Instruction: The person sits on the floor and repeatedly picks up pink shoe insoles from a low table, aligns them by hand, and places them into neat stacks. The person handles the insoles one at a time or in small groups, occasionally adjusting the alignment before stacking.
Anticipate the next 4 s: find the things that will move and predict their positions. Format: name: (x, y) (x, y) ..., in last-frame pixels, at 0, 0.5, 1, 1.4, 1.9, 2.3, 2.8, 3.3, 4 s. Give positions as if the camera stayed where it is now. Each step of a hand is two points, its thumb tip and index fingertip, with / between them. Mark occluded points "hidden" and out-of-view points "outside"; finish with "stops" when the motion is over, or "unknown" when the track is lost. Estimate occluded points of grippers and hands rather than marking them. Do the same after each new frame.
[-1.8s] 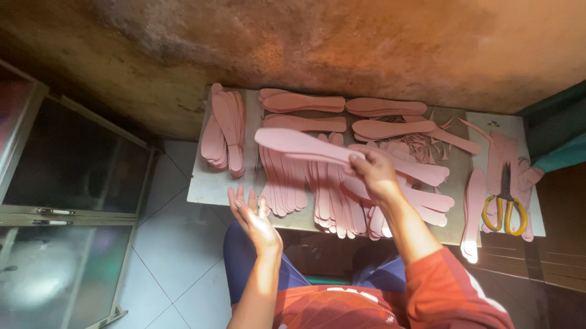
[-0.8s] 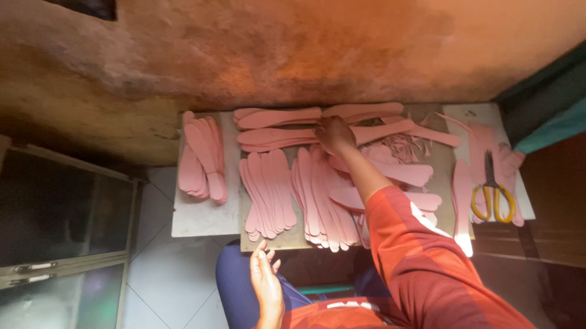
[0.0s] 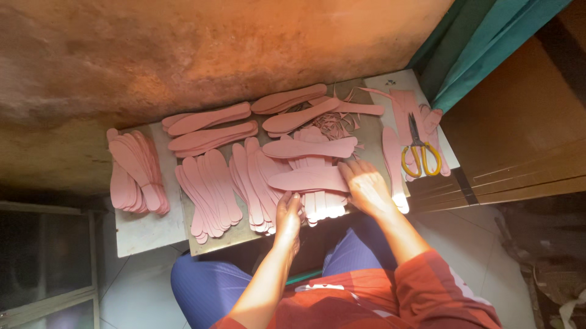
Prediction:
small stack of pink insoles: (311, 179) (311, 174) (292, 234) (304, 265) (274, 214) (252, 218) (267, 177) (286, 66) (283, 75)
left hand: (297, 193)/(291, 188) (301, 197)/(296, 196) (301, 217)/(286, 197) (316, 239)/(311, 225) (282, 200)/(273, 189) (236, 205)/(245, 192) (240, 180)/(247, 162) (255, 192)/(252, 184) (271, 189)/(272, 184)
right hand: (348, 187)/(341, 162) (341, 194)/(343, 189) (309, 295)/(298, 266) (305, 205)/(288, 199) (293, 264)/(291, 258) (308, 218)/(286, 230) (311, 164)/(307, 158) (295, 35)/(297, 35) (319, 80)/(329, 71)

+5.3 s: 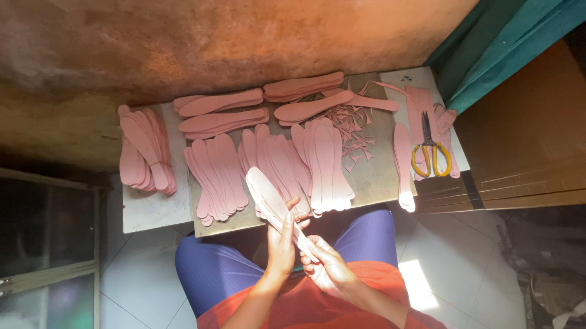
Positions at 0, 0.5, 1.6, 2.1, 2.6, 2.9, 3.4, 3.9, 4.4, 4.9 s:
small stack of pink insoles: (280, 213) (285, 210) (311, 219) (306, 217) (310, 223) (295, 214) (284, 224) (295, 234) (281, 220) (285, 187)
left hand: (289, 213)/(285, 195) (291, 222)/(299, 216) (302, 236)/(309, 230) (298, 231)/(306, 228) (301, 232)/(307, 223) (296, 221)/(302, 215) (256, 218)/(236, 188) (263, 215)/(262, 209) (216, 198)/(233, 199) (213, 166)/(230, 169)
right hand: (312, 242)/(308, 242) (298, 260)/(296, 251) (325, 222)/(321, 217) (327, 222)/(324, 220) (322, 222)/(314, 213) (307, 233)/(305, 214) (305, 277)/(296, 257) (328, 227)/(319, 244) (326, 222)/(320, 215) (329, 166)/(324, 167)

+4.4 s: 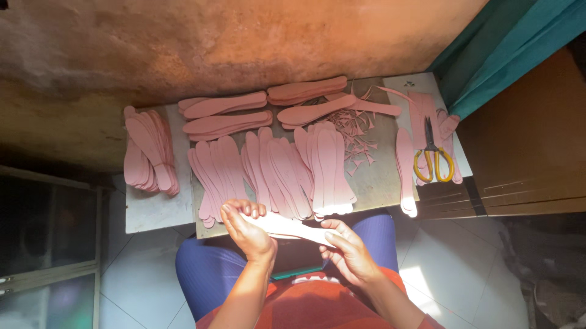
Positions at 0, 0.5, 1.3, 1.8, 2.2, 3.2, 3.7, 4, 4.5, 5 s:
small stack of pink insoles: (284, 227) (288, 193) (310, 102) (315, 109) stops
thin stack of pink insoles: (406, 171) (406, 171) (406, 171) (406, 171) (393, 171) (417, 106) (391, 99) (389, 86) stops
left hand: (223, 207)/(240, 208) (220, 174)/(236, 177) (300, 208)/(302, 202) (309, 209)/(312, 204) (326, 230)/(328, 224) (319, 238)/(317, 230) (319, 234)/(316, 227) unknown
right hand: (329, 232)/(324, 224) (333, 177)/(328, 177) (338, 61)/(340, 60) (405, 168)/(423, 159) (416, 189)/(418, 189) (460, 111)/(456, 112) (446, 82)/(442, 83) (450, 47)/(448, 43) (382, 139)/(383, 132) (320, 188)/(348, 170)

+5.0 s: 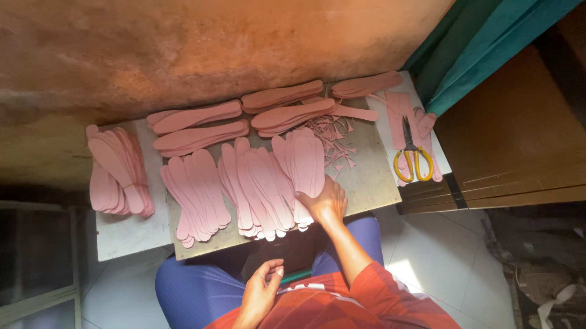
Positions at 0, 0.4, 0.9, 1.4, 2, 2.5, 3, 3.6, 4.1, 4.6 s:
large fanned bunch of pink insoles: (301, 174) (303, 177) (305, 180) (303, 187) (302, 189) (324, 186) (308, 186) (353, 187) (328, 201) (291, 227)
left hand: (282, 271)/(283, 262) (280, 254)/(280, 242) (278, 225)/(273, 209) (292, 207)/(279, 199) (286, 207)/(285, 199) (297, 216)/(286, 207) (297, 213)/(285, 202) (279, 201)/(284, 197) (311, 219)/(315, 206) (299, 249)/(313, 237)
right hand: (298, 197)/(326, 176) (289, 199)/(313, 186) (289, 200)/(300, 190) (290, 208)/(299, 194) (289, 214)/(295, 200) (318, 218)/(338, 202) (326, 220)/(334, 192) (341, 216)/(342, 203) (321, 237)/(318, 215) (298, 269)/(313, 228)

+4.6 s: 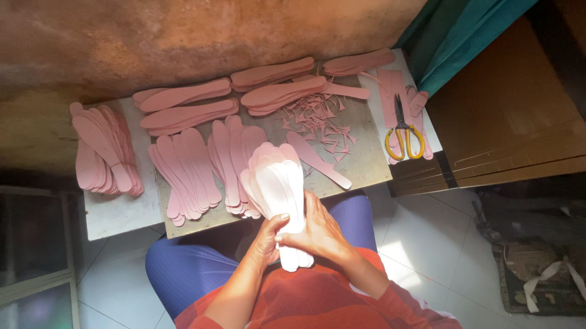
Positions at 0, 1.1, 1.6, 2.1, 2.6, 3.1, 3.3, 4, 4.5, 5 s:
pair of pink insoles: hidden hidden (313, 204) (350, 174) (370, 150) (363, 155) stops
left hand: (286, 214)/(301, 204) (280, 215)/(288, 206) (293, 223)/(296, 205) (302, 225)/(301, 206) (302, 221)/(301, 206) (297, 221)/(299, 204) (290, 228)/(293, 205) (287, 230)/(289, 210) (286, 227)/(287, 208) (284, 227)/(285, 207)
right hand: (285, 234)/(301, 194) (283, 231)/(299, 198) (318, 215)/(313, 207) (350, 182)/(351, 172) (378, 148)/(391, 140) (309, 219)/(316, 204) (308, 222)/(317, 199) (309, 212)/(307, 200) (301, 221)/(311, 200) (298, 225)/(303, 205)

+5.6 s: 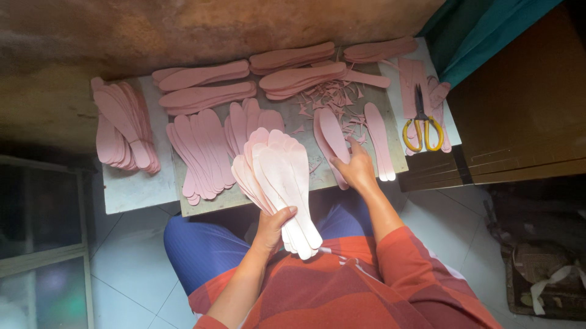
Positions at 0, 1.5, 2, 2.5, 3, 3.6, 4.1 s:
single pink insole: hidden (384, 144) (409, 144) stops
pair of pink insoles: hidden hidden hidden (313, 178) (314, 188) (330, 150) (325, 143)
left hand: (293, 210)/(292, 194) (295, 212)/(297, 199) (301, 213)/(301, 195) (303, 204)/(301, 185) (301, 202)/(297, 184) (294, 207)/(293, 192) (307, 212)/(306, 196)
right hand: (333, 159)/(348, 136) (377, 157)/(385, 150) (316, 206)/(319, 188) (310, 190)/(312, 178) (315, 197)/(314, 184) (335, 156)/(340, 143) (336, 176)/(334, 169)

